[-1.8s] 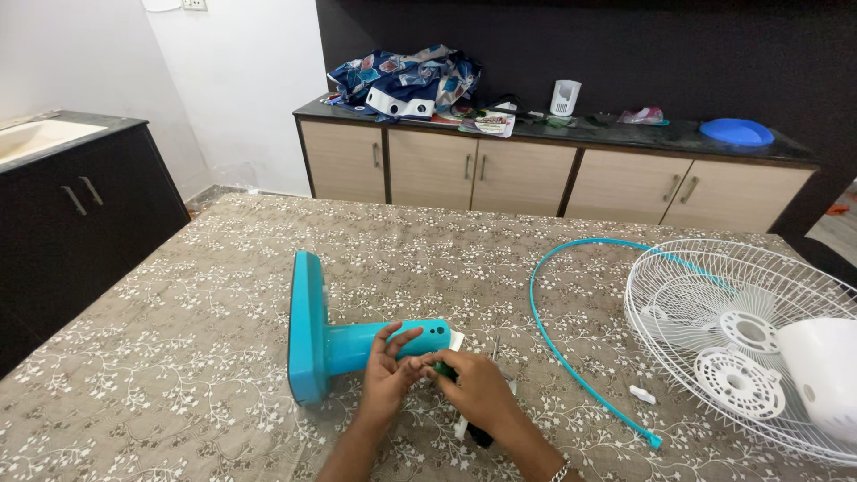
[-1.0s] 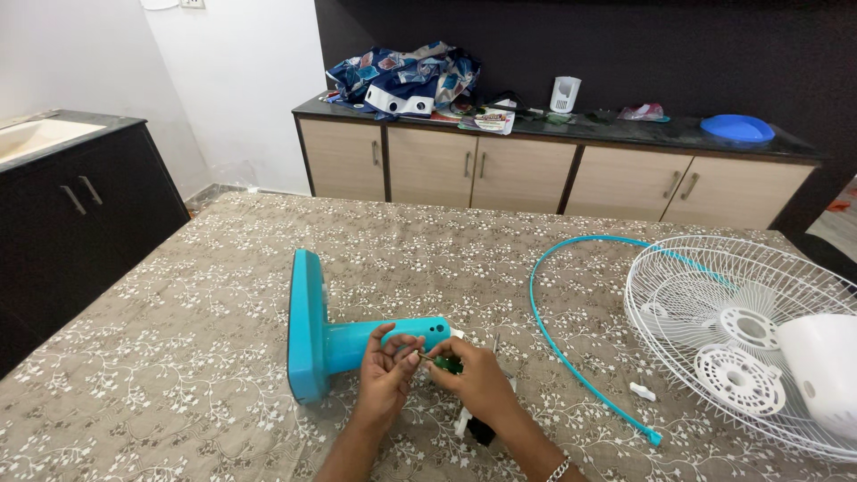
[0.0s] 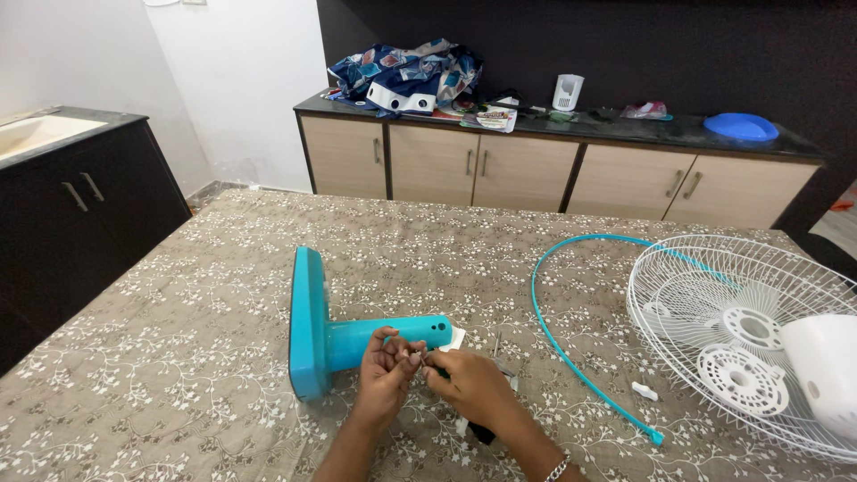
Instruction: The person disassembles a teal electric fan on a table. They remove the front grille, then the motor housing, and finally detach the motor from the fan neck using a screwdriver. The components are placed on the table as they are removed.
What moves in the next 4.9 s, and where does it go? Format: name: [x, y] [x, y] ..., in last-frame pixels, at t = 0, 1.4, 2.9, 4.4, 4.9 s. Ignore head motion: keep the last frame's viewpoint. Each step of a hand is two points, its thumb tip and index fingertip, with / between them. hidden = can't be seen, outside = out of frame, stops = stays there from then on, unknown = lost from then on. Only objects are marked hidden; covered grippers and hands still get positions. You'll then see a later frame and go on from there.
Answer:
teal fan base with neck: [333, 337] [333, 337] [333, 337] [313, 346] [293, 371]
fan motor with white bracket: [482, 427] [482, 427] [482, 427] [491, 395] [483, 368]
green-handled screwdriver: [439, 370] [443, 369] [614, 304] [507, 347] [518, 327]
left hand: [414, 358]/[398, 332] [420, 354]/[410, 323] [429, 356]/[434, 365] [393, 342]/[393, 333] [374, 346]/[377, 326]
right hand: [425, 373]/[429, 366] [433, 369]/[437, 364] [597, 302]/[597, 297] [491, 347]/[488, 364] [504, 321]/[494, 333]

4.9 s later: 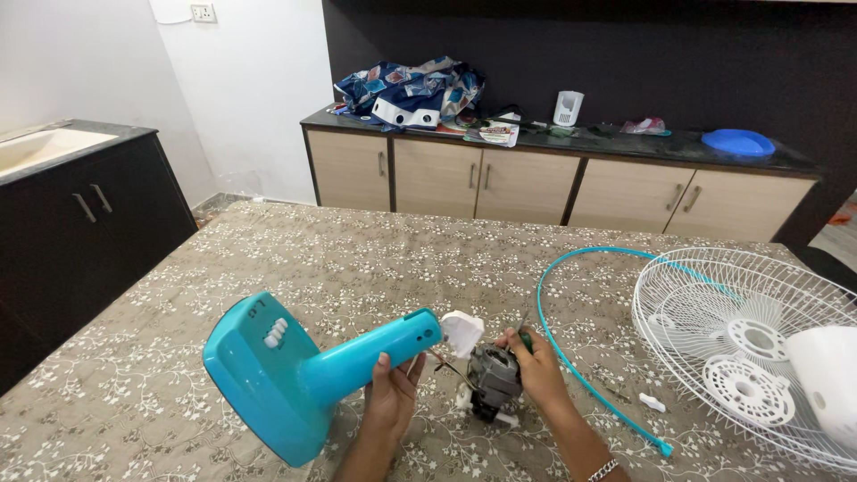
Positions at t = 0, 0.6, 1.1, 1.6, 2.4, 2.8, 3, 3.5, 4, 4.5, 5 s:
teal fan base with neck: [305, 379] [318, 345] [306, 370] [307, 339] [316, 333] [328, 340] [340, 340] stops
fan motor with white bracket: [493, 376] [520, 361] [553, 367] [526, 365] [527, 371] [518, 374] [521, 374] [561, 381] [524, 379] [527, 381] [518, 377]
green-handled screwdriver: [525, 337] [542, 336] [535, 341] [538, 344] [533, 341] [535, 343] [533, 343] [500, 368] [506, 369] [506, 370] [512, 358]
left hand: [383, 355]/[385, 336] [386, 351]/[391, 341] [364, 358]/[391, 337] [356, 347]/[382, 337] [329, 342]/[354, 333] [345, 332]/[360, 348] [348, 333]/[373, 367] [414, 358]/[414, 339] [442, 372]/[437, 373] [442, 356]/[442, 365] [423, 339]/[437, 354]
right hand: [511, 331]/[501, 343] [527, 330]/[519, 333] [518, 334]/[513, 332] [529, 334]/[513, 340] [520, 333]/[507, 348] [522, 334]/[507, 347] [521, 333]/[508, 347] [481, 368]/[483, 356] [485, 376]/[483, 359] [486, 378]/[490, 368] [492, 356]/[494, 352]

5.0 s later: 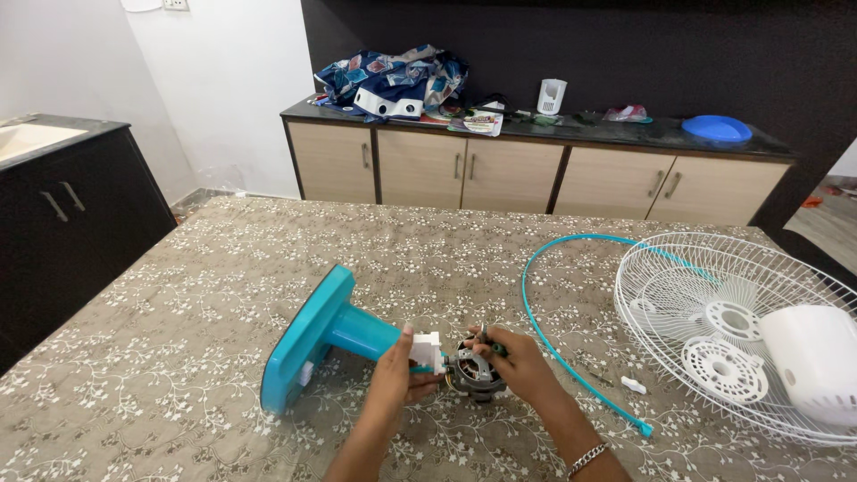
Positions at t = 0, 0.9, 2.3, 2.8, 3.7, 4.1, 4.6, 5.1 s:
teal fan base with neck: [327, 333] [327, 333] [327, 333] [327, 333] [327, 333] [327, 333] [326, 331] [298, 323]
fan motor with white bracket: [474, 370] [479, 357] [483, 359] [486, 360] [485, 363] [483, 362] [476, 359] [455, 362]
green-handled screwdriver: [494, 347] [499, 325] [513, 324] [517, 327] [519, 328] [521, 331] [502, 358] [477, 375]
left hand: [404, 331]/[420, 346] [425, 327]/[435, 342] [435, 358]/[424, 324] [442, 342]/[433, 320] [431, 335]/[427, 324] [341, 346]/[334, 348] [398, 333]/[397, 337] [368, 322]/[371, 328]
right hand: [474, 346]/[476, 342] [481, 319]/[474, 315] [502, 314]/[491, 325] [509, 316]/[499, 329] [510, 318]/[499, 329] [511, 318]/[498, 327] [482, 352]/[488, 347] [458, 401]/[464, 386]

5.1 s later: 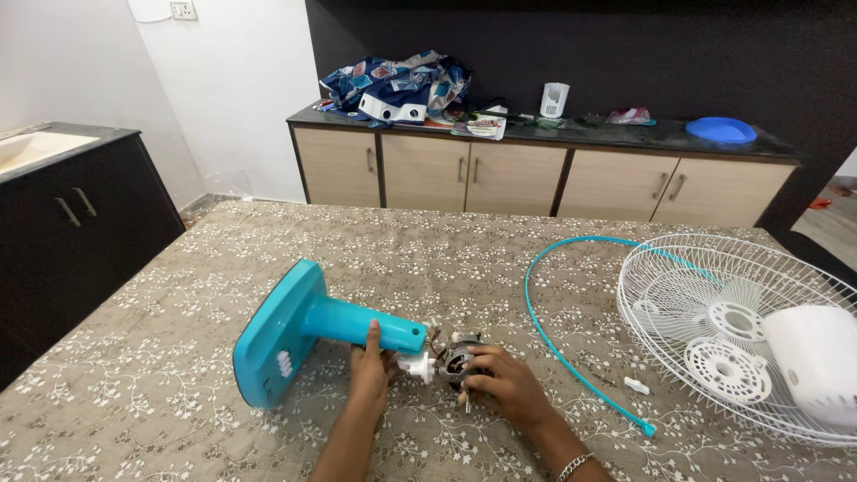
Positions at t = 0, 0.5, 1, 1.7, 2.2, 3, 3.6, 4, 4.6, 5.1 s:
teal fan base with neck: [305, 324] [302, 326] [299, 325] [294, 325] [278, 331] [270, 337] [275, 333] [292, 350] [288, 325] [283, 329]
fan motor with white bracket: [461, 363] [460, 366] [463, 367] [458, 366] [474, 355] [481, 348] stops
green-handled screwdriver: [482, 375] [487, 402] [536, 349] [487, 366] [504, 360] [513, 358] stops
left hand: [374, 324]/[377, 330] [373, 322]/[381, 331] [369, 330]/[370, 329] [366, 329]/[369, 326] [352, 327]/[354, 319] [333, 335]/[356, 322] [336, 330]/[366, 307] [421, 351]/[390, 328] [373, 330]/[373, 318] [400, 339]/[371, 322]
right hand: [463, 401]/[469, 386] [477, 409]/[464, 396] [517, 340]/[515, 343] [456, 379]/[464, 344] [473, 378]/[485, 341] [481, 375]/[497, 337] [482, 370]/[498, 336] [486, 373]/[503, 337] [496, 368]/[501, 335] [485, 363]/[497, 336]

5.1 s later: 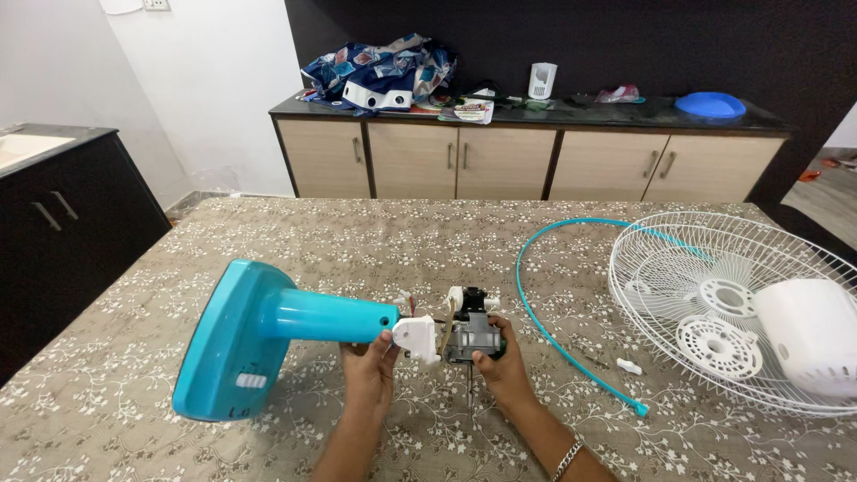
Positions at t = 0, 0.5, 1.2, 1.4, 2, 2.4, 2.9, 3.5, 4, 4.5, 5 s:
teal fan base with neck: [264, 327] [274, 319] [259, 341] [260, 339] [258, 341] [261, 341] [254, 354] [268, 367] [278, 359] [272, 357] [276, 364]
fan motor with white bracket: [473, 335] [466, 340] [467, 342] [466, 341] [464, 343] [467, 342] [472, 345] [469, 344] [468, 342] [457, 345] [458, 346]
left hand: [387, 331]/[357, 315] [396, 329]/[383, 320] [397, 333]/[375, 324] [367, 336]/[370, 323] [399, 340]/[377, 315] [380, 342]/[378, 310] [372, 331]/[376, 306] [390, 347]/[369, 318] [392, 337]/[384, 328] [383, 333]/[374, 329] [383, 346]/[359, 313]
right hand: [473, 351]/[486, 323] [470, 354]/[479, 328] [469, 356]/[478, 329] [469, 351]/[478, 327] [466, 352]/[475, 330] [469, 351]/[478, 330] [472, 363]/[485, 332] [470, 354]/[482, 332] [472, 342]/[477, 330] [504, 345]/[508, 320] [459, 396]/[450, 332]

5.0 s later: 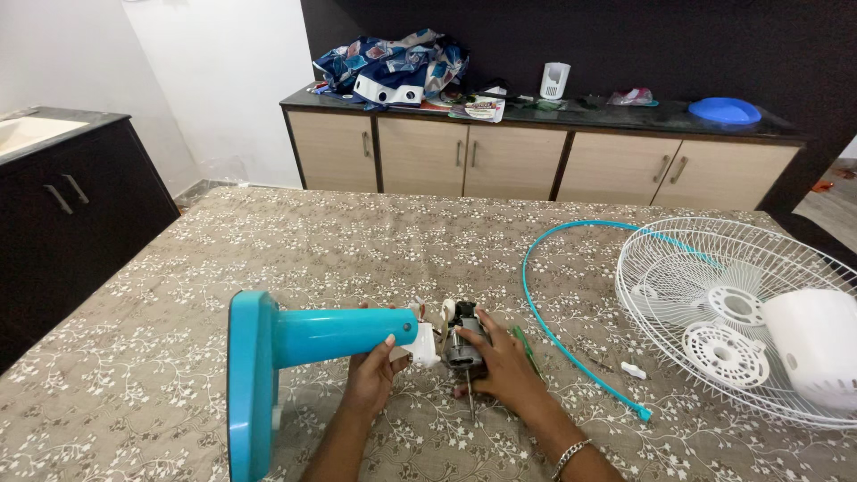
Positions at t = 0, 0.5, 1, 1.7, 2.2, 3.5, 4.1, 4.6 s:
teal fan base with neck: [283, 353] [282, 358] [286, 362] [287, 356] [281, 351] [274, 353] [273, 329] [278, 307]
fan motor with white bracket: [463, 343] [462, 349] [465, 350] [463, 352] [459, 360] [468, 357] stops
left hand: [389, 339]/[366, 307] [386, 331]/[369, 313] [386, 346]/[374, 317] [391, 340]/[384, 322] [387, 348]/[380, 314] [385, 344]/[380, 313] [358, 324]/[368, 311] [373, 325]/[381, 323]
right hand: [462, 392]/[456, 329] [455, 377]/[453, 343] [456, 380]/[457, 338] [453, 383]/[454, 343] [440, 397]/[453, 342] [466, 394]/[483, 330] [473, 394]/[475, 322] [489, 382]/[483, 321]

